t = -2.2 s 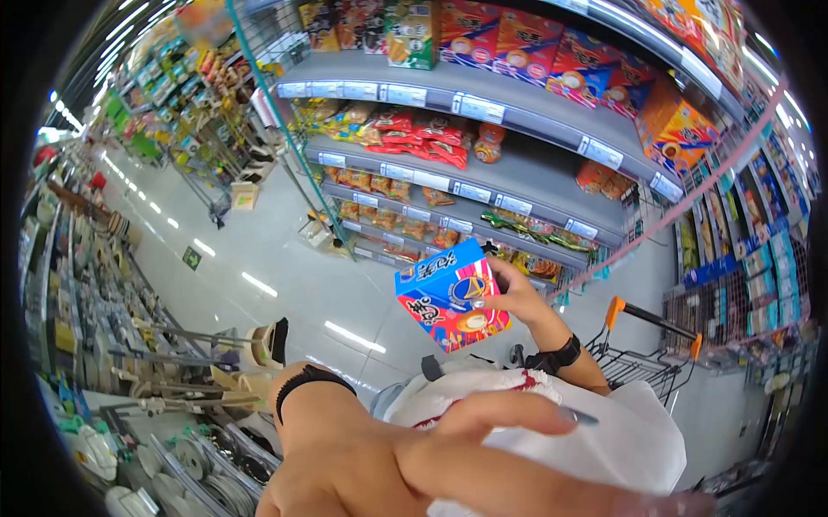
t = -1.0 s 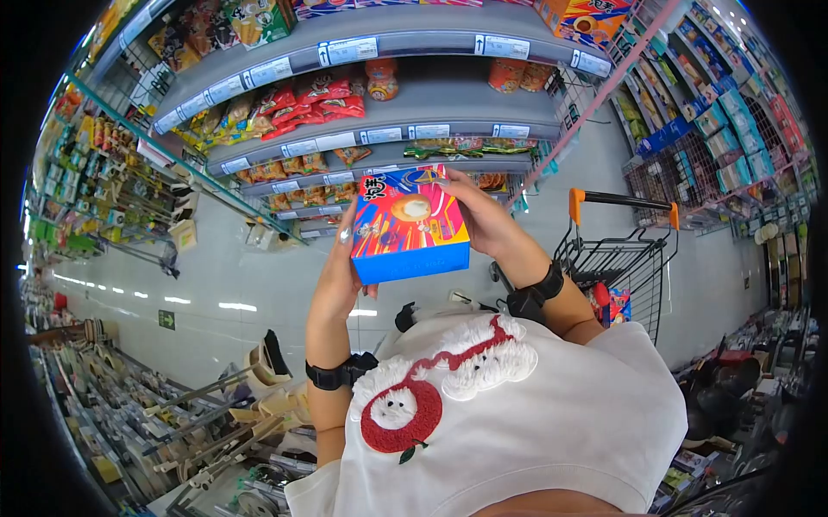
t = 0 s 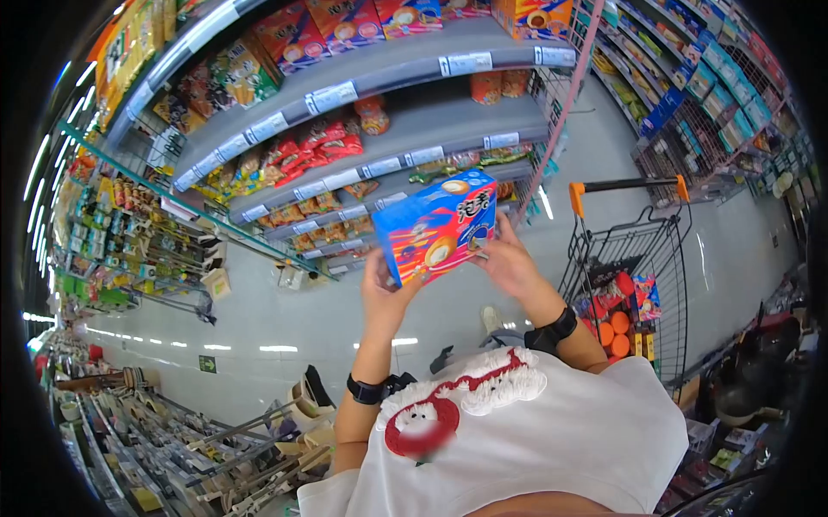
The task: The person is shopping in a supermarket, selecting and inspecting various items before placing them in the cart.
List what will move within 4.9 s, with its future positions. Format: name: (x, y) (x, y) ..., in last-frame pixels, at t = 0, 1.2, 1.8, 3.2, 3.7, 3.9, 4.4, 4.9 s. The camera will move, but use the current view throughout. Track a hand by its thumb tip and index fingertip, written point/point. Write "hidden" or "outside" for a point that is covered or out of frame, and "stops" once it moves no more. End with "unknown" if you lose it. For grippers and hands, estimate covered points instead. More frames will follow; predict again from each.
red and blue cream puff box: (436, 229) (551, 196) (575, 202) (458, 101) (493, 17) (501, 8) (488, 11) outside
left hand: (426, 274)/(397, 244) (561, 200)/(565, 166) (590, 209)/(593, 178) (413, 116)/(411, 78) (452, 30)/outside (461, 21)/outside (458, 30)/(449, 3) (453, 26)/outside
right hand: (482, 244)/(481, 209) (541, 201)/(522, 198) (567, 213)/(545, 204) (503, 128)/(494, 97) (528, 38)/(518, 13) (529, 27)/outside (503, 18)/outside (463, 7)/outside

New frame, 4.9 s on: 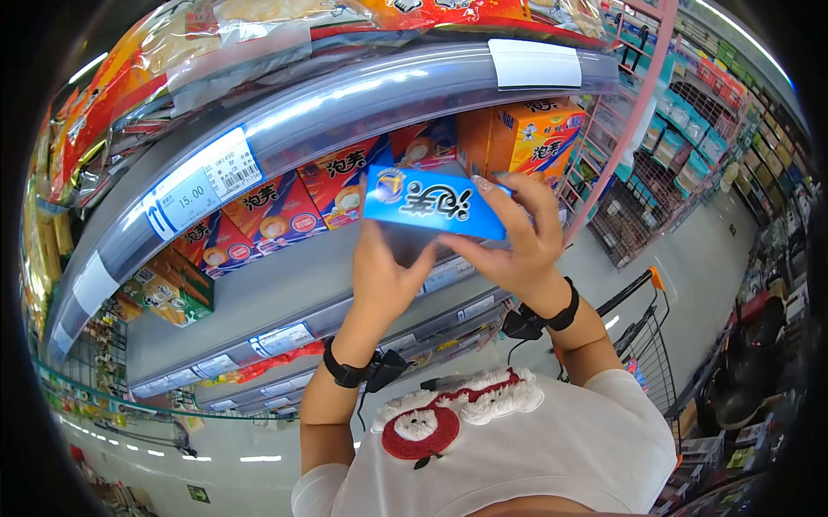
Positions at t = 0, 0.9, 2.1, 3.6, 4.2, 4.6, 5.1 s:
red and blue cream puff box: (435, 204) (432, 261) (458, 230) (447, 177) (445, 169) (443, 165) (438, 165)
left hand: (430, 243)/(377, 190) (447, 280)/(434, 232) (432, 253)/(405, 205) (437, 243)/(430, 196) (437, 242)/(418, 194) (435, 240)/(415, 194) (437, 242)/(426, 197)
right hand: (451, 233)/(483, 184) (453, 273)/(467, 246) (466, 240)/(521, 215) (457, 229)/(456, 203) (454, 227)/(456, 184) (447, 220)/(446, 179) (446, 220)/(443, 179)

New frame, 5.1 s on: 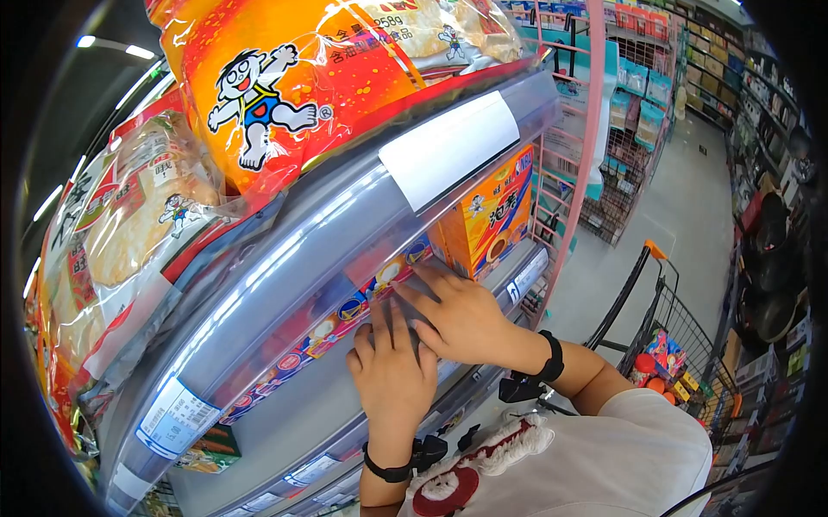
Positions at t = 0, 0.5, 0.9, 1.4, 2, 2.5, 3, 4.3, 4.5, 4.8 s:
red and blue cream puff box: (395, 262) (391, 266) (388, 262) (377, 251) stops
yellow and purple wafer roll box: hidden hidden hidden (681, 390) (681, 390) (681, 390) (681, 390) (674, 393) (684, 391) (704, 396)
left hand: (420, 348)/(393, 307) (421, 346)/(394, 309) (416, 348)/(387, 309) (445, 397)/(439, 361) (637, 433)/(643, 423) (656, 432)/(654, 423) (643, 426)/(635, 423) (668, 395)/(672, 382) (675, 395)/(677, 382) (687, 404)/(693, 390)
right hand: (422, 323)/(403, 284) (421, 325)/(403, 284) (423, 329)/(404, 291) (546, 402)/(541, 384) (667, 438)/(674, 435) (677, 438)/(675, 442) (670, 436)/(669, 439) (674, 401)/(679, 393) (686, 400)/(690, 391) (714, 405)/(716, 394)

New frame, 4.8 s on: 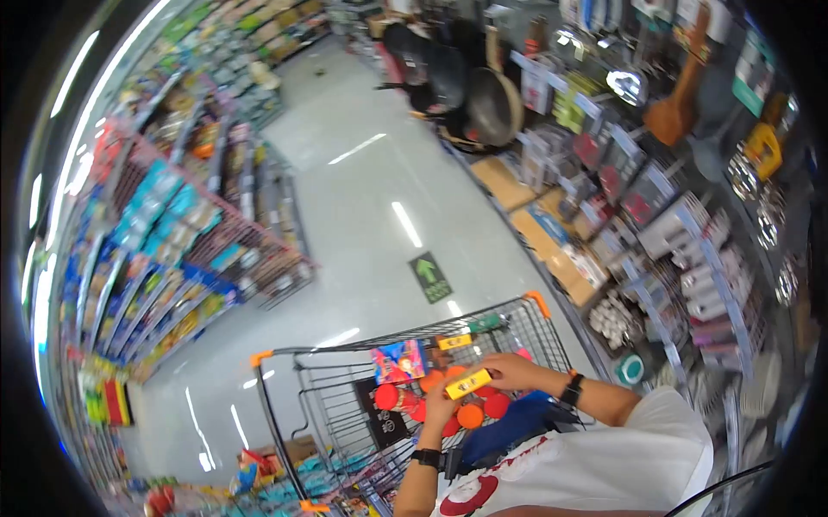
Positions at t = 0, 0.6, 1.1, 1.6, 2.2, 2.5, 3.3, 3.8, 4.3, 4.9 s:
yellow and purple wafer roll box: (467, 384) (433, 471) outside outside outside outside hidden hidden hidden hidden
left hand: (465, 396)/(455, 377) (432, 483)/(431, 474) outside outside outside unknown
right hand: (487, 383)/(475, 371) (436, 462)/(403, 445) outside outside outside outside unknown

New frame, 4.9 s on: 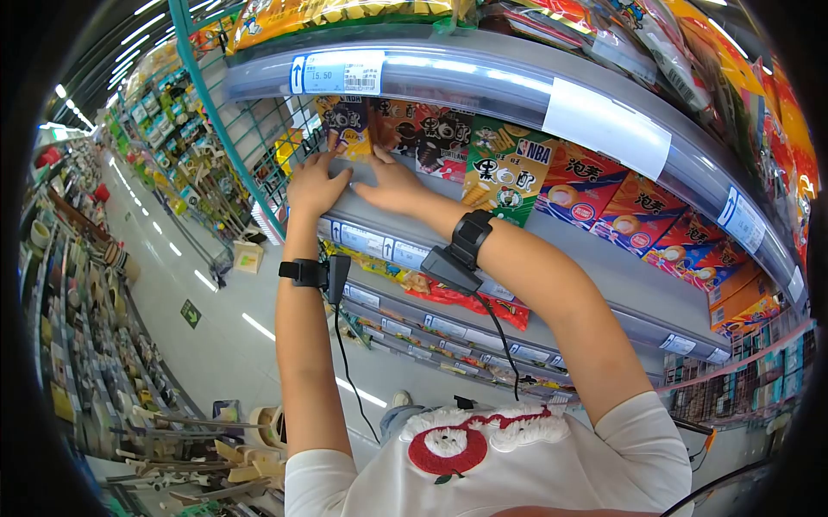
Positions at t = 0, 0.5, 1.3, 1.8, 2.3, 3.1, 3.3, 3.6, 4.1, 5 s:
left hand: (348, 173)/(332, 152) (346, 174)/(326, 148) (345, 167)/(325, 150) (332, 183)/(324, 162) (494, 401)/(499, 388) (525, 450)/(530, 435) (513, 450)/(519, 437) (530, 484)/(540, 473) outside (642, 486)/(637, 482)
right hand: (355, 189)/(374, 149) (350, 188)/(368, 147) (336, 189)/(355, 144) (408, 278)/(389, 246) (538, 386)/(529, 384) (580, 460)/(575, 452) (560, 481)/(557, 474) outside/(549, 516) outside outside

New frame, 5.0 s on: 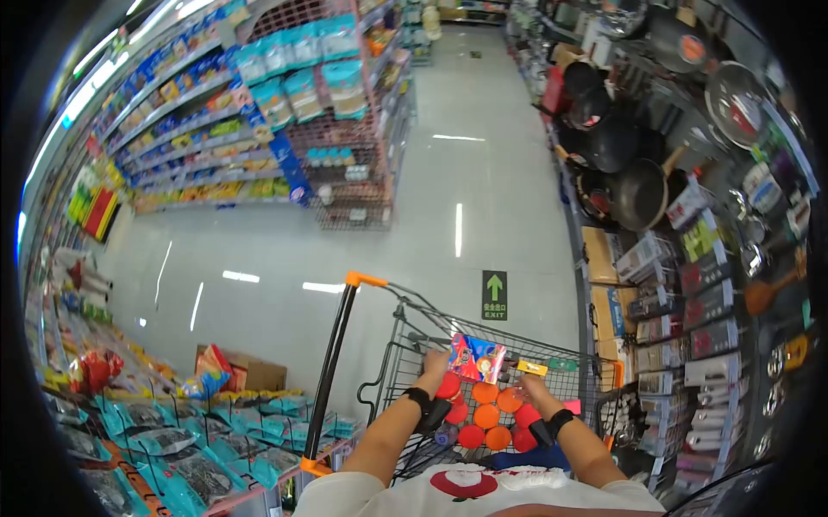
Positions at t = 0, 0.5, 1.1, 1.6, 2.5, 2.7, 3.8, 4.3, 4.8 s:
red and blue cream puff box: (476, 358) (476, 351) (522, 375) (548, 447) outside outside outside hidden hidden
left hand: (448, 352)/(442, 351) (460, 361)/(444, 357) (511, 386)/(488, 370) (540, 467)/(521, 458) outside outside unknown
right hand: (519, 376)/(515, 378) (489, 371)/(489, 371) (535, 402)/(529, 405) (546, 477)/(538, 468) outside unknown

